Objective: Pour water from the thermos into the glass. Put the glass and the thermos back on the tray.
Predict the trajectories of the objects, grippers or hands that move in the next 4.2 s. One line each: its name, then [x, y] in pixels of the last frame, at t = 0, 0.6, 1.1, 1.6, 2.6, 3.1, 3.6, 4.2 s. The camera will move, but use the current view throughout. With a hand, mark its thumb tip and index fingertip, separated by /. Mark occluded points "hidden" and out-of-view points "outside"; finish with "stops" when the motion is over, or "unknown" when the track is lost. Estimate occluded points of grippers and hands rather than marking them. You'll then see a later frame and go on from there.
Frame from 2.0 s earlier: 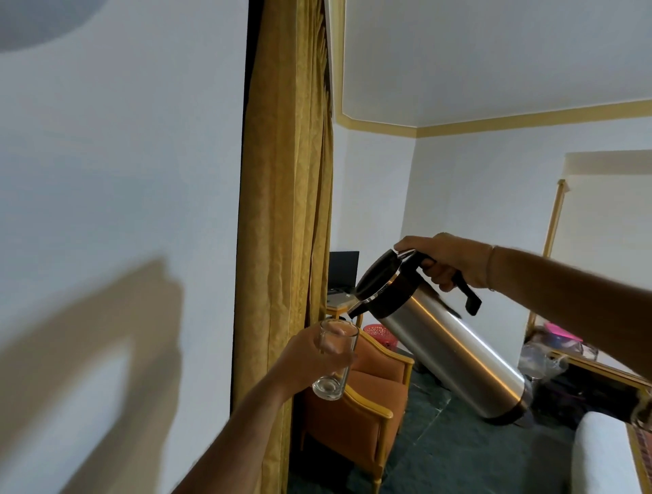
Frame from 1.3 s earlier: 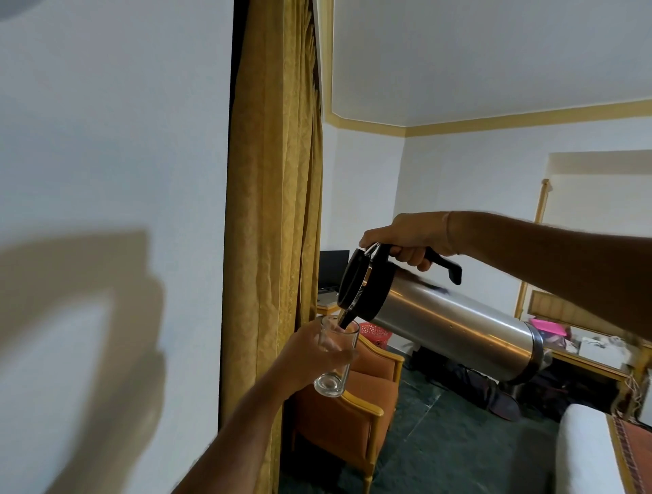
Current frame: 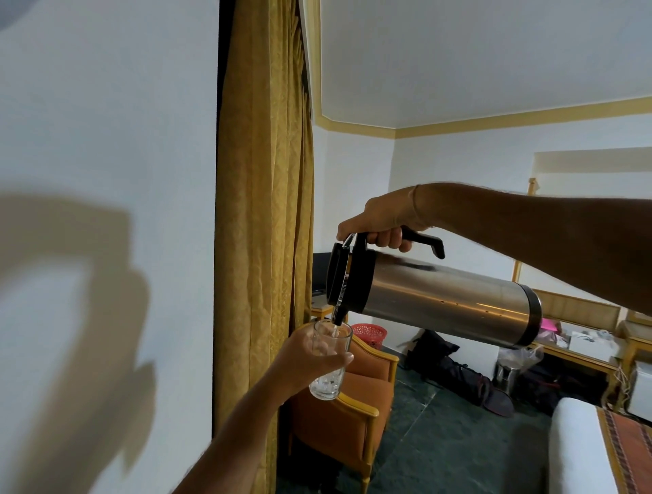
clear drinking glass: [329, 360] [336, 367] [336, 371] [334, 372] [330, 363] [322, 366] [308, 417] outside
steel thermos with black lid: [433, 294] [440, 296] [440, 298] [437, 299] [432, 326] [405, 351] [399, 412] outside
left hand: [350, 355]/[341, 336] [357, 363]/[347, 339] [357, 368]/[344, 343] [355, 371]/[341, 345] [350, 359]/[337, 337] [342, 363]/[331, 345] [327, 425]/[319, 393] outside
right hand: [342, 239]/[375, 236] [345, 237]/[379, 236] [344, 238]/[378, 239] [344, 239]/[378, 239] [358, 241]/[397, 247] [398, 247]/[428, 280] [454, 355]/[451, 375] outside

